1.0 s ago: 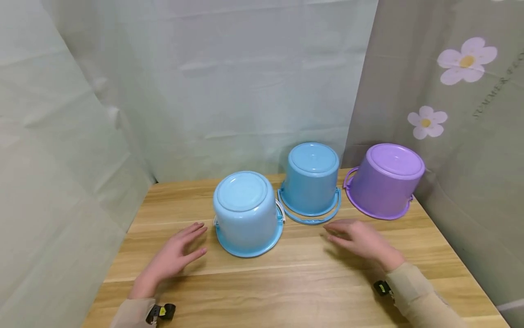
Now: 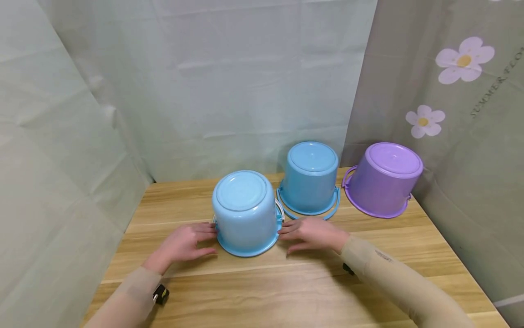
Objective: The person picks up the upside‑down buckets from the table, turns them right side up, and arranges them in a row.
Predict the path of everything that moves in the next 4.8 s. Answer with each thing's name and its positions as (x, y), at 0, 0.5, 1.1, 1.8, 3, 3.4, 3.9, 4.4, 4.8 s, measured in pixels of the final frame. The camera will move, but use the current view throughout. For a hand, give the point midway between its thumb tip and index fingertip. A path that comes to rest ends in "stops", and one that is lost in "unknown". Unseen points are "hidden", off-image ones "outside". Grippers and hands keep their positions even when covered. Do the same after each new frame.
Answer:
light blue bucket with white handle: (246, 213) (246, 213) (246, 213) (246, 213) (245, 202) (245, 200) (244, 194) (242, 182) (241, 179)
left hand: (208, 246) (209, 246) (212, 250) (213, 250) (211, 243) (204, 235) (200, 226) (198, 217) (197, 210)
right hand: (274, 247) (272, 245) (269, 244) (269, 243) (271, 230) (269, 227) (269, 222) (269, 214) (269, 206)

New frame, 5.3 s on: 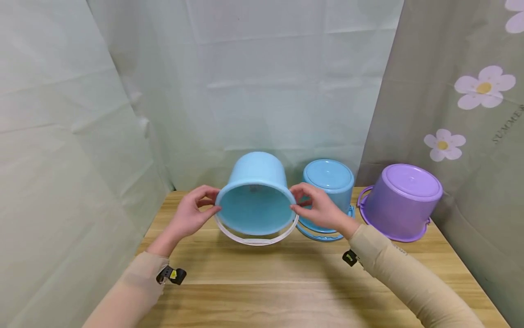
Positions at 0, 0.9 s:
light blue bucket with white handle: (256, 195) (249, 207)
left hand: (212, 202) (204, 189)
right hand: (280, 202) (273, 182)

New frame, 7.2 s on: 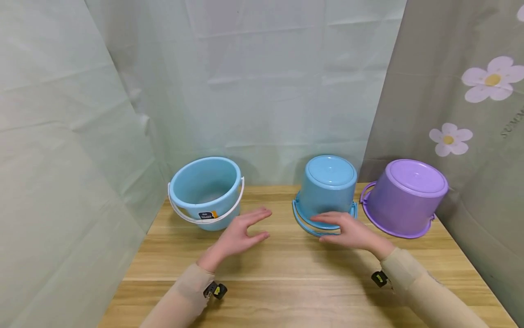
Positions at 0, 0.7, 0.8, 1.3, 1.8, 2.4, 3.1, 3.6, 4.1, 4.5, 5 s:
left hand: (261, 225) (276, 226) (278, 227) (285, 228) (290, 224) (293, 224) (295, 226) (296, 227) (296, 228) (296, 225) (292, 221)
right hand: (308, 231) (340, 233) (344, 232) (346, 231) (344, 231) (341, 231) (340, 231) (340, 232) (342, 231) (344, 224) (344, 220)

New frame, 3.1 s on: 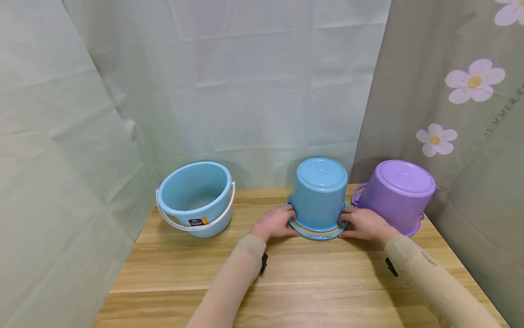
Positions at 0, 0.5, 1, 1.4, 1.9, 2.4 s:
left hand: (288, 229) (289, 230) (288, 231) (289, 228) (285, 224) (279, 216)
right hand: (332, 233) (333, 234) (334, 233) (337, 226) (336, 222) (336, 217)

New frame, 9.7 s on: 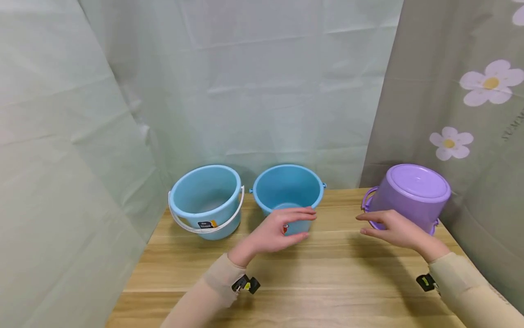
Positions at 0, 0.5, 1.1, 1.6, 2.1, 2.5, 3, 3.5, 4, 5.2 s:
purple bucket: (408, 203) (408, 203) (408, 203) (407, 203) (397, 204) (379, 209) (370, 211) (370, 211) (370, 211) (370, 203)
left hand: (304, 229) (317, 249) (330, 262) (331, 264) (331, 259) (333, 251) (332, 244) (332, 245) (332, 245) (335, 234)
right hand: (351, 226) (389, 243) (409, 250) (410, 250) (401, 251) (387, 256) (383, 256) (389, 249) (388, 248) (391, 239)

